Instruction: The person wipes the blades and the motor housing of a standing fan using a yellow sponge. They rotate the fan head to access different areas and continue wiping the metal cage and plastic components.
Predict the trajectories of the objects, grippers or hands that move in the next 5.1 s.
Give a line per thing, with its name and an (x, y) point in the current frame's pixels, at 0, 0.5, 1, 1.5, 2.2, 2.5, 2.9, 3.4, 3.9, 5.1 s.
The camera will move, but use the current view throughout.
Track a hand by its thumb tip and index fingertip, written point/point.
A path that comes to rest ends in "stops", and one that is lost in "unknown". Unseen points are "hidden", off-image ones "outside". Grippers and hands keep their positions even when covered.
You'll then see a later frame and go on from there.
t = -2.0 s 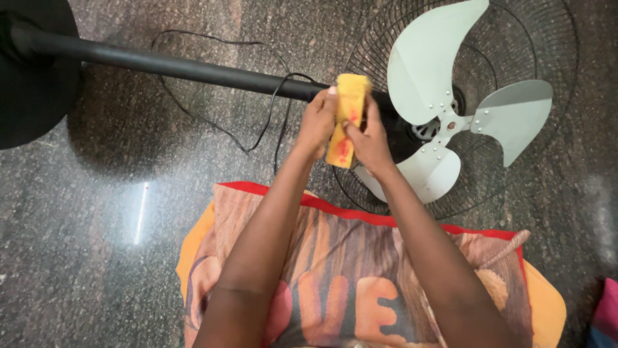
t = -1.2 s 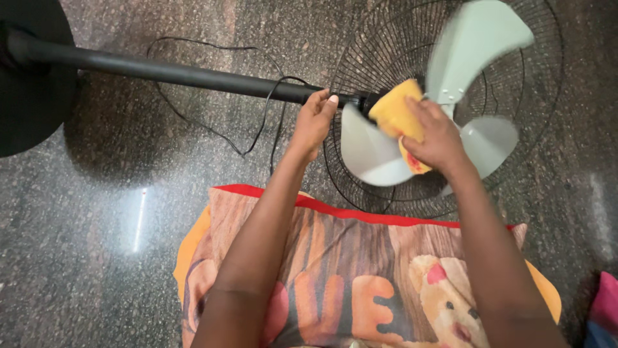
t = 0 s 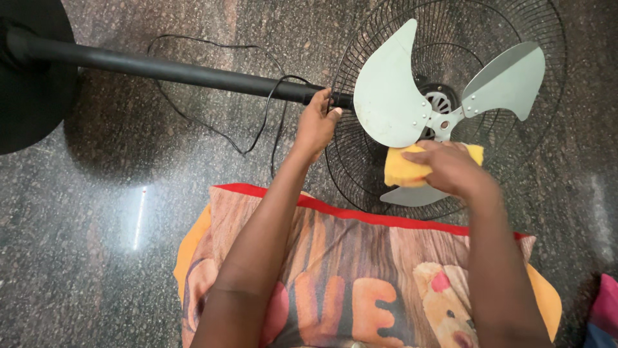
yellow sponge: (413, 164) (438, 134) (411, 43) (437, 121) (374, 157) (375, 161) (380, 155) (372, 152) (389, 121) (367, 93)
standing fan with pale green blades: (443, 124) (447, 124) (458, 119) (425, 139) (448, 125) stops
left hand: (340, 111)/(330, 89) (374, 111)/(357, 84) (344, 95)/(365, 92) (350, 93)/(350, 67) (342, 106)/(338, 88) (343, 105)/(338, 88) (341, 107)/(337, 89) (332, 97)/(340, 92) (336, 99)/(338, 92) (322, 92)/(335, 93)
right hand: (423, 176)/(406, 155) (439, 153)/(439, 113) (404, 67)/(412, 22) (433, 144)/(442, 107) (383, 163)/(391, 140) (376, 165)/(388, 139) (379, 163)/(398, 132) (371, 156)/(378, 131) (392, 127)/(406, 102) (363, 99)/(392, 71)

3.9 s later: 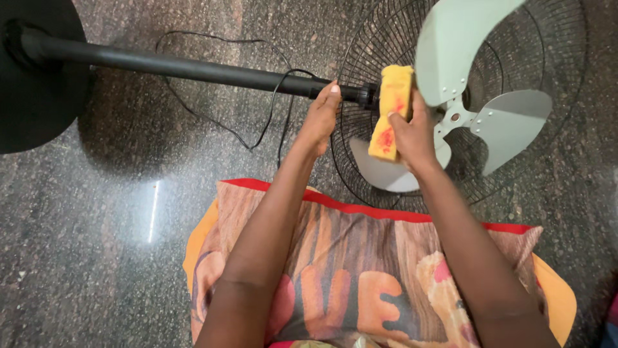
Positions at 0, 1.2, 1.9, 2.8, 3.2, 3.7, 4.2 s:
yellow sponge: (391, 109) (367, 81) (480, 100) (364, 49) (451, 58) (406, 112) (526, 106)
standing fan with pale green blades: (454, 117) (451, 112) (443, 118) (448, 118) (431, 124) (461, 109) (460, 111)
left hand: (335, 89)/(338, 82) (320, 82)/(335, 83) (344, 105)/(339, 99) (335, 113)/(335, 83) (330, 115)/(327, 84) (354, 98)/(343, 74) (354, 110)/(348, 78)
right hand: (394, 115)/(408, 89) (363, 88)/(392, 57) (475, 107)/(512, 74) (358, 59)/(395, 24) (457, 52)/(507, 28) (417, 143)/(402, 107) (521, 127)/(540, 82)

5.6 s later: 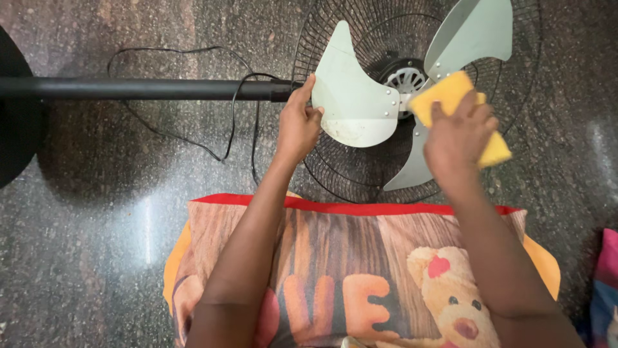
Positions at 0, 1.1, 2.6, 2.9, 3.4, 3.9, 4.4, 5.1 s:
yellow sponge: (452, 108) (478, 106) (407, 89) (386, 116) (341, 32) (358, 42) (346, 44) (349, 28)
standing fan with pale green blades: (410, 100) (418, 98) (387, 100) (414, 83) (421, 89) (412, 95) (419, 94) (418, 96)
left hand: (321, 110)/(312, 72) (319, 107)/(311, 72) (321, 113)/(310, 98) (323, 106)/(311, 101) (336, 109)/(320, 79) (313, 86)/(295, 60) (294, 100)/(291, 73) (293, 100)/(289, 76)
right hand: (440, 123)/(437, 104) (465, 140)/(454, 108) (415, 98)/(418, 59) (391, 118)/(390, 82) (349, 55)/(339, 12) (359, 82)/(393, 26) (362, 79)/(371, 61) (342, 62)/(365, 37)

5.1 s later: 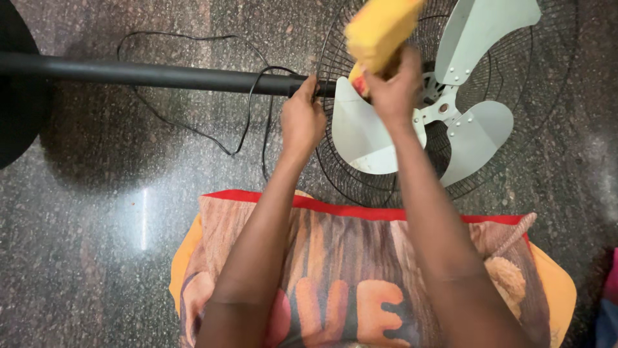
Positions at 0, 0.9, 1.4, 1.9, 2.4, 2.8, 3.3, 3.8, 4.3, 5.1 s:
yellow sponge: (379, 33) (383, 32) (400, 32) (387, 59) (366, 62) (334, 83) (373, 71) (418, 46) (540, 51) (489, 72)
standing fan with pale green blades: (443, 108) (438, 111) (441, 108) (439, 110) (439, 107) (438, 109) (444, 111) (445, 106) (448, 104) (400, 91)
left hand: (313, 101)/(312, 76) (314, 102)/(314, 77) (313, 101)/(313, 77) (318, 100)/(314, 76) (313, 98)/(317, 76) (320, 97)/(318, 77) (320, 100)/(321, 78) (329, 92)/(315, 65) (325, 92)/(320, 65) (349, 98)/(351, 73)
right hand: (368, 66)/(394, 44) (379, 64)/(412, 32) (384, 61)/(402, 34) (372, 93)/(389, 66) (348, 90)/(352, 71) (329, 95)/(352, 63) (358, 87)/(375, 62) (386, 77)/(391, 65) (490, 82)/(507, 54) (457, 89)/(465, 69)

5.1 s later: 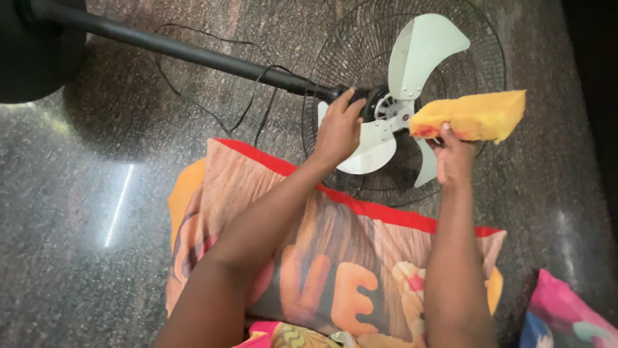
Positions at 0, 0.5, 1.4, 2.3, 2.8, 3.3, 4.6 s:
yellow sponge: (469, 116) (483, 93) (505, 125) (479, 127) (471, 122) (456, 123) (351, 107)
standing fan with pale green blades: (400, 117) (410, 117) (407, 130) (413, 138) (409, 140) (406, 147) (410, 145)
left hand: (358, 117)/(363, 97) (312, 91)/(312, 79) (389, 82)/(388, 80) (333, 144)/(322, 128) (340, 141)/(327, 125) (346, 139)/(336, 103) (321, 107)/(315, 95)
right hand: (443, 125)/(451, 112) (448, 109)/(466, 93) (474, 125)/(490, 118) (451, 131)/(468, 125) (440, 132)/(459, 122) (426, 135)/(436, 125) (366, 137)/(375, 114)

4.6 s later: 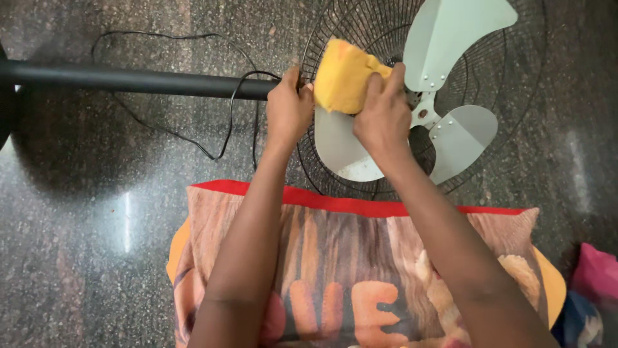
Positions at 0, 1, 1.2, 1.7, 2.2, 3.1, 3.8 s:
yellow sponge: (346, 77) (348, 48) (334, 53) (350, 34) (328, 43) (353, 48) (365, 40)
right hand: (369, 110)/(376, 82) (364, 84)/(371, 59) (346, 73)/(360, 44) (354, 67)/(377, 36) (349, 73)/(360, 40) (348, 85)/(365, 54) (342, 80)/(357, 56)

